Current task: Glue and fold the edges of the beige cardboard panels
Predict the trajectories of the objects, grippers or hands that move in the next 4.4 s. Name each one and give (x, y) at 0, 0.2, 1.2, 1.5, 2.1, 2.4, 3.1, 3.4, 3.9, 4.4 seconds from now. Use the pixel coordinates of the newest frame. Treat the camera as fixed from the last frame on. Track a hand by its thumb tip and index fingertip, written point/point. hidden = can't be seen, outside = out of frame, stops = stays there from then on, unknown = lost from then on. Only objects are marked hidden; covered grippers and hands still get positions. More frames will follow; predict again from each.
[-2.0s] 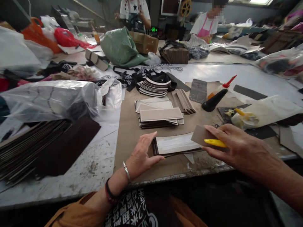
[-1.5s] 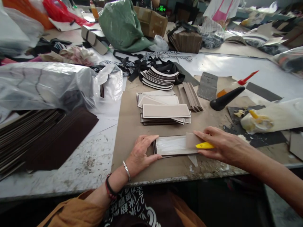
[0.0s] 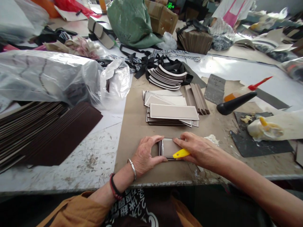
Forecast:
yellow-handled glue brush: (183, 153) (182, 153) (208, 155) (220, 157) (216, 158) (215, 163) (215, 168) (215, 167) (240, 154) (221, 148)
beige cardboard strip: (176, 148) (176, 148) (183, 148) (187, 149) (186, 149) (187, 149) (191, 149) (188, 148) stops
white-backed rectangular panel: hidden hidden (184, 149) (188, 150) (189, 149) (190, 149) (195, 150) (191, 148) stops
left hand: (165, 158)/(163, 138) (166, 159)/(162, 138) (166, 158)/(167, 147) (165, 158)/(168, 147) (164, 157)/(168, 147) (165, 156)/(170, 148) (173, 159)/(177, 149) (201, 179)/(191, 151) (200, 178)/(202, 153) (206, 177)/(203, 152)
right hand: (181, 154)/(174, 142) (181, 154)/(175, 143) (202, 155)/(198, 140) (212, 155)/(207, 142) (215, 156)/(206, 145) (218, 157)/(207, 146) (212, 157)/(207, 146) (213, 157)/(207, 147) (228, 148)/(223, 151) (211, 148)/(214, 156)

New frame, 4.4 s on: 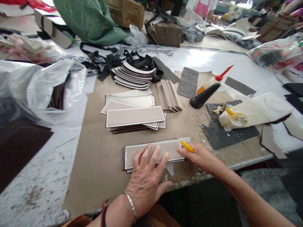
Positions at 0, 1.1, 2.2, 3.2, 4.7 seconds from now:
yellow-handled glue brush: (188, 148) (206, 143) (161, 144) (158, 197) (158, 182)
beige cardboard strip: (154, 153) (163, 150) (129, 194) (120, 169) (117, 167)
white-backed rectangular panel: (154, 153) (163, 150) (129, 194) (120, 169) (117, 167)
left hand: (173, 183)/(169, 156) (157, 163)/(154, 140) (135, 169)/(141, 160) (117, 148)/(127, 145) (108, 147)/(119, 149)
right hand: (178, 149)/(183, 157) (185, 146)/(195, 153) (137, 145)/(151, 151) (124, 221)/(133, 200) (136, 180)/(148, 186)

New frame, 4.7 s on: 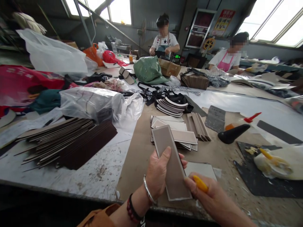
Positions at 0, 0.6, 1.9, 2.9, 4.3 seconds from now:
yellow-handled glue brush: (201, 184) (210, 165) (227, 157) (206, 170) hidden
beige cardboard strip: (171, 163) (189, 191) (194, 178) (164, 153) (175, 163)
white-backed rectangular panel: (171, 163) (189, 191) (194, 178) (164, 153) (175, 163)
left hand: (171, 147)/(174, 151) (202, 178)/(202, 181) (196, 195)/(195, 187) (191, 159)/(197, 157) (153, 143)/(157, 141)
right hand: (185, 176)/(189, 190) (192, 158)/(195, 169) (207, 152)/(211, 161) (187, 163)/(190, 179) unknown

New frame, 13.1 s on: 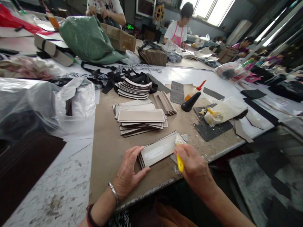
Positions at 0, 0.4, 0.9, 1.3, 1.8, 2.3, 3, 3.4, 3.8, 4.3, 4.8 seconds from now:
yellow-handled glue brush: (179, 158) (181, 159) (169, 177) (176, 157) (211, 150) (197, 156) (175, 158) (196, 143) (220, 148) (189, 141) (227, 135)
right hand: (176, 155)/(172, 152) (181, 156)/(175, 153) (162, 175)/(154, 172) (166, 154)/(164, 154) (201, 146)/(200, 145) (190, 152)/(187, 152) (165, 155)/(164, 157) (188, 141)/(187, 140) (210, 142)/(207, 141) (186, 142)/(188, 146) (211, 131)/(208, 134)

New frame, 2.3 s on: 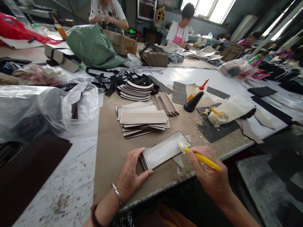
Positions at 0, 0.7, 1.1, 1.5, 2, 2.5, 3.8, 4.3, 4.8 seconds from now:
yellow-handled glue brush: (200, 158) (176, 160) (198, 145) (223, 150) (192, 143) (230, 136) (173, 108) (202, 119) hidden
beige cardboard strip: hidden hidden hidden hidden hidden hidden (169, 102) (174, 118) (175, 169)
right hand: (192, 154)/(189, 153) (166, 157)/(165, 159) (190, 142)/(190, 142) (213, 144)/(209, 143) (189, 143)/(191, 147) (214, 132)/(211, 135) (178, 108)/(177, 111) (194, 117)/(196, 126) unknown

